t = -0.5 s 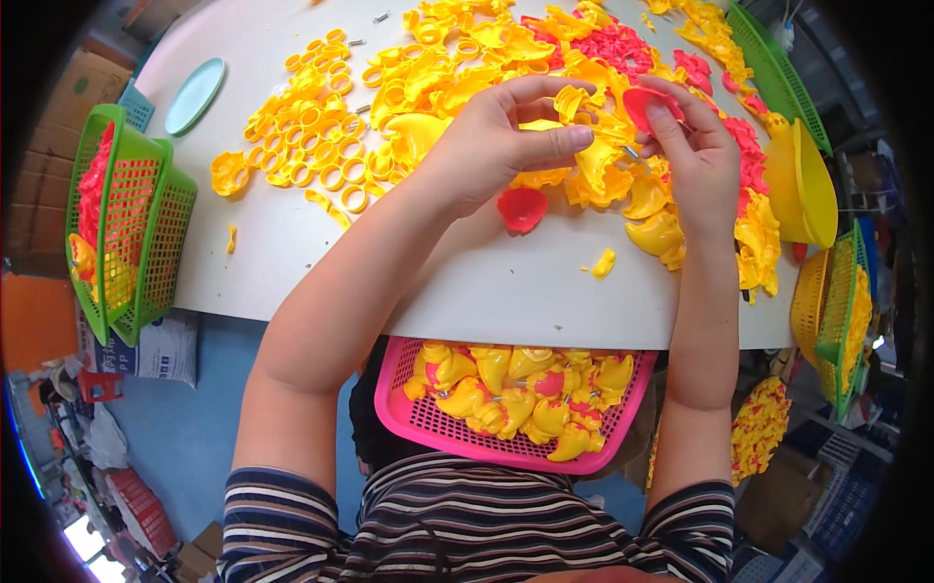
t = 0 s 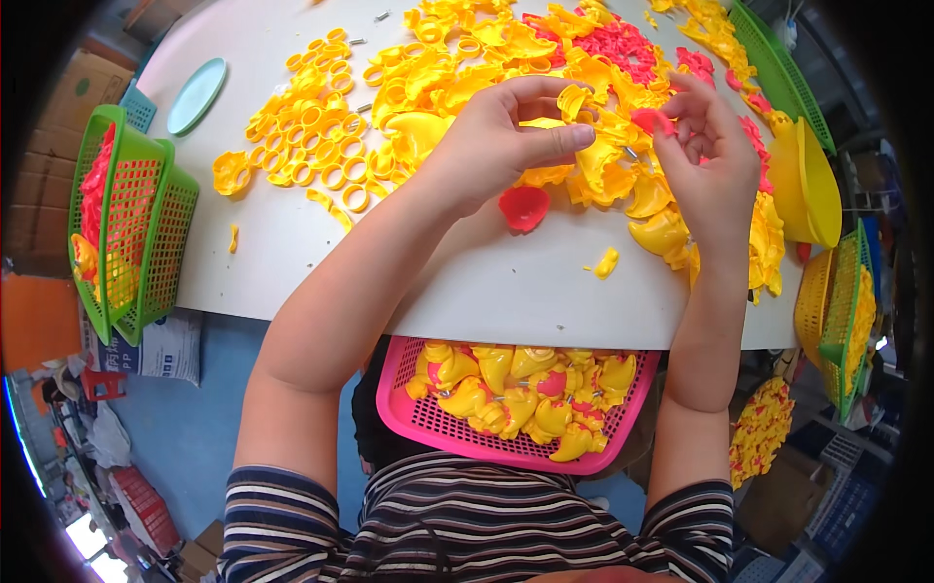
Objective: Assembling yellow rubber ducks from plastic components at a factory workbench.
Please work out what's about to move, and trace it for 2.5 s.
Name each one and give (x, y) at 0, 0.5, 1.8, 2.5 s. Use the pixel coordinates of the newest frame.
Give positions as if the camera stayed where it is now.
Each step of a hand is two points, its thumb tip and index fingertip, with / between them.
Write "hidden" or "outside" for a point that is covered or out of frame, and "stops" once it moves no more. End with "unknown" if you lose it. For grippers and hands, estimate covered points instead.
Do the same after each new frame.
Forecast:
yellow plastic duck body: (597, 153) (603, 155) (594, 168) (568, 159)
red plastic duck wing piece: (652, 121) (618, 124) (603, 134) (576, 116)
left hand: (592, 133)/(576, 92) (595, 137)/(573, 104) (589, 127)/(585, 125) (553, 109)/(536, 85)
right hand: (670, 120)/(672, 83) (631, 125)/(631, 100) (616, 137)/(632, 138) (598, 161)/(585, 126)

